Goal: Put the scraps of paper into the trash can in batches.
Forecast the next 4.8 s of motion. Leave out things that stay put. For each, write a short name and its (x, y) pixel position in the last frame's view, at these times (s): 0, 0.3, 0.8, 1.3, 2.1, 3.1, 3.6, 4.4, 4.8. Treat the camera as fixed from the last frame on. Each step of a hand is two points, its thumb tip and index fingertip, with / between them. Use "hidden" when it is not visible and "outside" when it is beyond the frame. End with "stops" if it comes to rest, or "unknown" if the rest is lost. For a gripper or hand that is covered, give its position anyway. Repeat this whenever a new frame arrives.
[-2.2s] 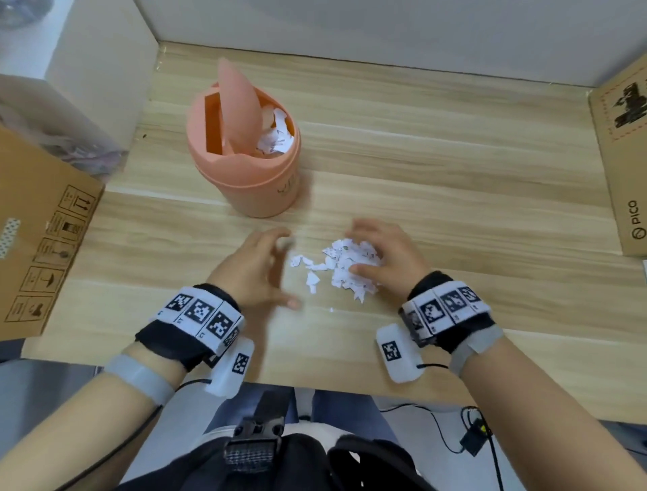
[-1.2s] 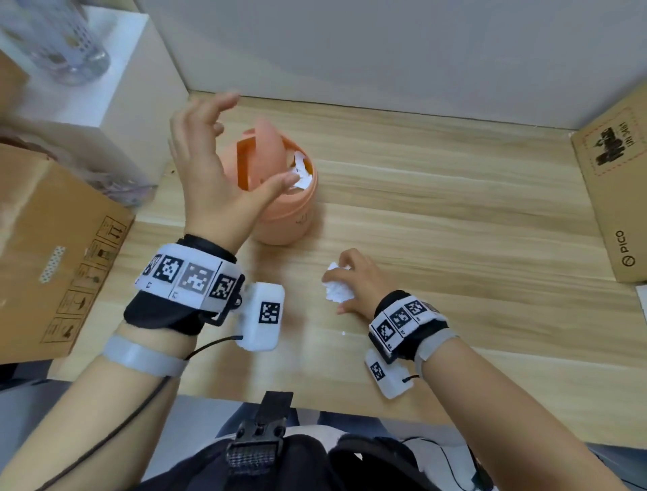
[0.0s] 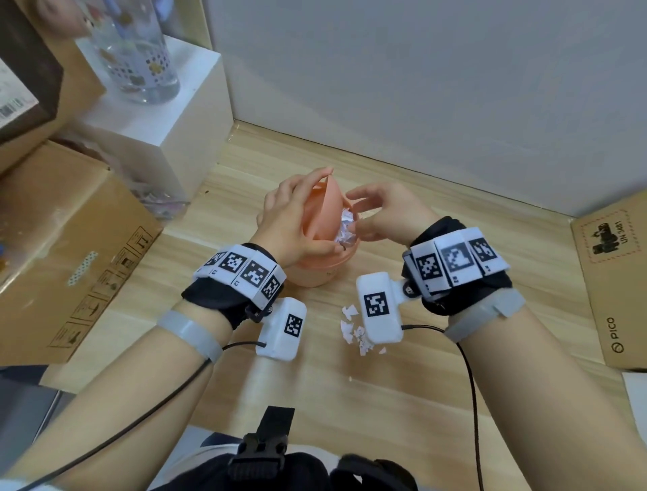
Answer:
small bunch of white paper scraps: (357, 334) (357, 334) (357, 334) (357, 334) (347, 326) (347, 226) hidden hidden hidden
few white paper scraps: hidden hidden hidden hidden hidden hidden (361, 333) (360, 347) (365, 344)
right hand: (350, 227)/(343, 196) (353, 267)/(332, 241) (336, 266)/(328, 257) (380, 355)/(368, 298) (351, 339)/(350, 339) (351, 212)/(345, 211) (369, 340)/(362, 309) (359, 352)/(366, 355) (377, 333)/(375, 333)

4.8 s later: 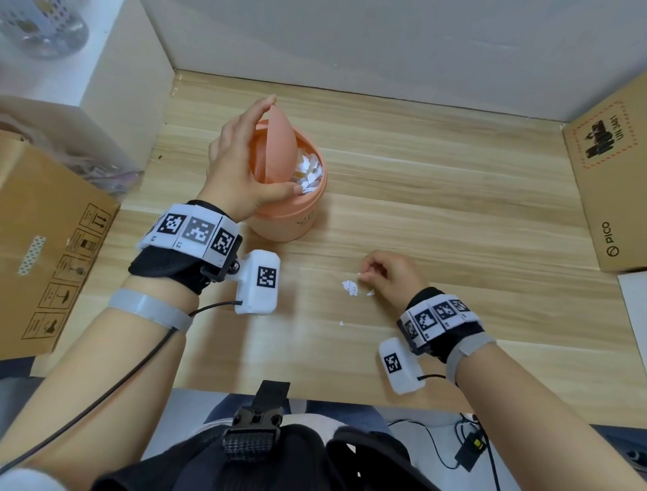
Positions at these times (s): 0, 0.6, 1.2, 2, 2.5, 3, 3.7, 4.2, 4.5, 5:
few white paper scraps: (351, 288) (349, 292) (367, 294) (327, 195) hidden hidden hidden hidden hidden hidden
pink trash can swing lid: (279, 146) (280, 146) (281, 148) (302, 174) (302, 172) (303, 173) (288, 164) (282, 147) (267, 118) (259, 96)
left hand: (302, 187)/(272, 97) (302, 186)/(272, 99) (304, 187)/(274, 101) (322, 214)/(300, 123) (319, 215)/(300, 124) (321, 215)/(300, 123) (310, 203)/(284, 112) (304, 182)/(274, 93) (290, 153)/(255, 66) (282, 130)/(246, 49)
right hand: (362, 275)/(360, 275) (350, 291)/(352, 292) (370, 292)/(372, 295) (324, 192)/(324, 187) (334, 308)/(337, 298) (345, 296)/(346, 298) (362, 212)/(352, 212) (334, 135)/(310, 128) (347, 168)/(344, 169) (338, 196)/(338, 202)

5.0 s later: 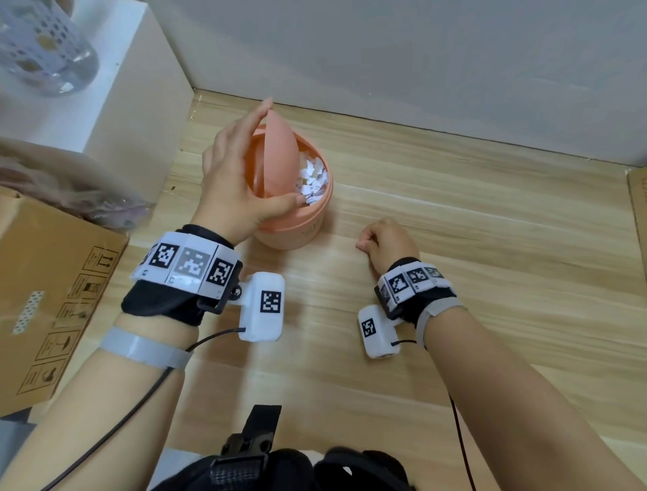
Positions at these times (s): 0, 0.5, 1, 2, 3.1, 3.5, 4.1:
pile of white paper scraps: (312, 179) (312, 179) (331, 210) (365, 266) (354, 249) hidden hidden
pink trash can swing lid: (279, 155) (316, 198) (343, 236) (344, 241) (327, 232) (330, 231) (324, 221)
left hand: (303, 196)/(268, 100) (333, 242)/(317, 137) (366, 282)/(353, 172) (368, 290)/(355, 177) (335, 207)/(352, 185) (325, 201)/(342, 187) (303, 193)/(321, 174)
right hand: (361, 241)/(360, 249) (354, 192)/(342, 198) (353, 312)/(349, 274) (360, 251)/(370, 252) (368, 274)/(374, 263) (315, 286)/(334, 259) (323, 285)/(346, 262)

